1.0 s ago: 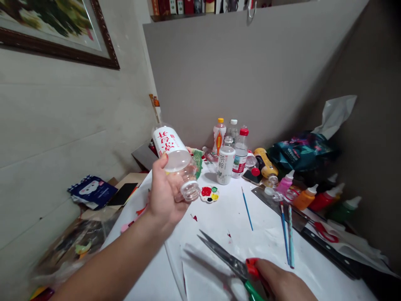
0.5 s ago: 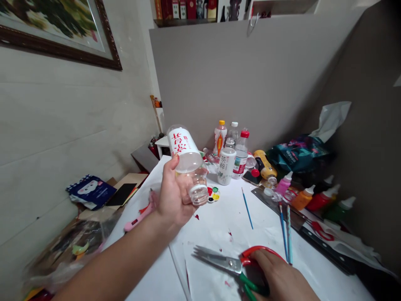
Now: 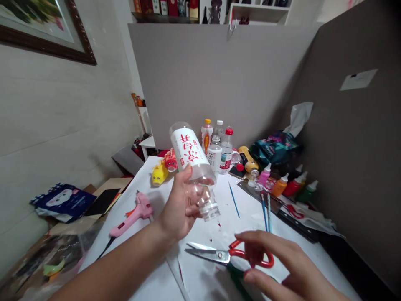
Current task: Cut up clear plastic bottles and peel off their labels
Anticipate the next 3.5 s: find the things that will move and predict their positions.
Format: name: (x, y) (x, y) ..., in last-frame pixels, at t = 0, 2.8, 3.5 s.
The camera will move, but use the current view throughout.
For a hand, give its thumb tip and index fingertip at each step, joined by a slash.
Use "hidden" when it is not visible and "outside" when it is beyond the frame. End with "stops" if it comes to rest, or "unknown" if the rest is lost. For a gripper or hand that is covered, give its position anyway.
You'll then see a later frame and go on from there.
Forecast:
clear bottle with red-lettered white label: (192, 164) (247, 262) (213, 241)
right hand: (247, 269)/(237, 240) (276, 246)/(263, 219) (248, 258)/(246, 248)

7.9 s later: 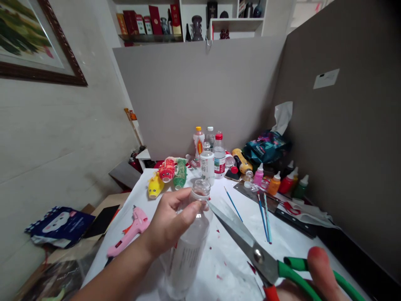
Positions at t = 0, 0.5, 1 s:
clear bottle with red-lettered white label: (189, 244) (186, 239) (187, 235)
left hand: (201, 202)/(206, 209) (197, 211)/(206, 209) (197, 209)/(207, 204)

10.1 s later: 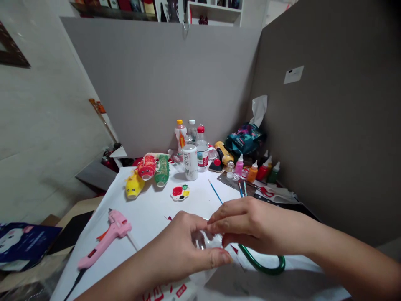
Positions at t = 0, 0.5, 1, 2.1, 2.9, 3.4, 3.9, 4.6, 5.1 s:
clear bottle with red-lettered white label: (175, 286) (195, 281) (211, 260) (173, 259) (205, 221) (184, 191) (170, 171) (165, 176) (191, 189)
scissors with red and green handles: (246, 249) (246, 249) (246, 249) (246, 249) (246, 249) (233, 231) (244, 230) (261, 229) (261, 229)
clear bottle with leaf-print white label: (190, 160) (190, 160) (190, 160) (190, 160) (190, 160) (190, 160) (190, 160) (186, 160) (211, 189)
left hand: (229, 257)/(221, 252) (232, 263)/(226, 261) (233, 287)/(223, 270) (188, 185)/(192, 195) (210, 237)/(208, 221) (193, 196)/(187, 191) (182, 181)/(174, 174) (178, 184)/(168, 174) (201, 207)/(196, 192)

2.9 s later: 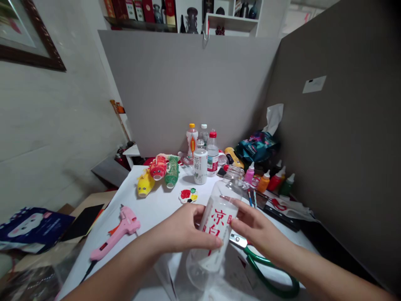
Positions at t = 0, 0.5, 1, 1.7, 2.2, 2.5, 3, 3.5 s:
clear bottle with red-lettered white label: (216, 227) (195, 194) (183, 173) (177, 178) (202, 193) (204, 198) (202, 201) (204, 204)
scissors with red and green handles: (242, 242) (241, 240) (253, 241) (271, 243) stops
clear bottle with leaf-print white label: (200, 164) (200, 164) (200, 164) (198, 163) (224, 195) (227, 197) (224, 200) (222, 201)
left hand: (221, 244)/(218, 227) (204, 200)/(198, 194) (195, 184)/(187, 176) (190, 187)/(180, 175) (211, 212)/(206, 196) stops
right hand: (229, 220)/(220, 201) (272, 265)/(257, 250) unknown

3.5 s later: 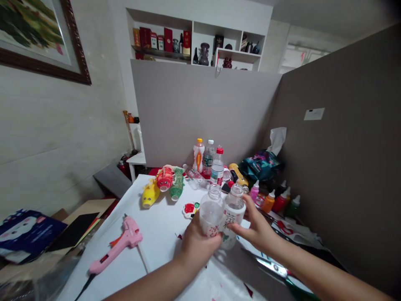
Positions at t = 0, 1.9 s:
clear bottle with leaf-print white label: (232, 217) (209, 176)
right hand: (229, 225)/(233, 196) (210, 175)/(215, 164)

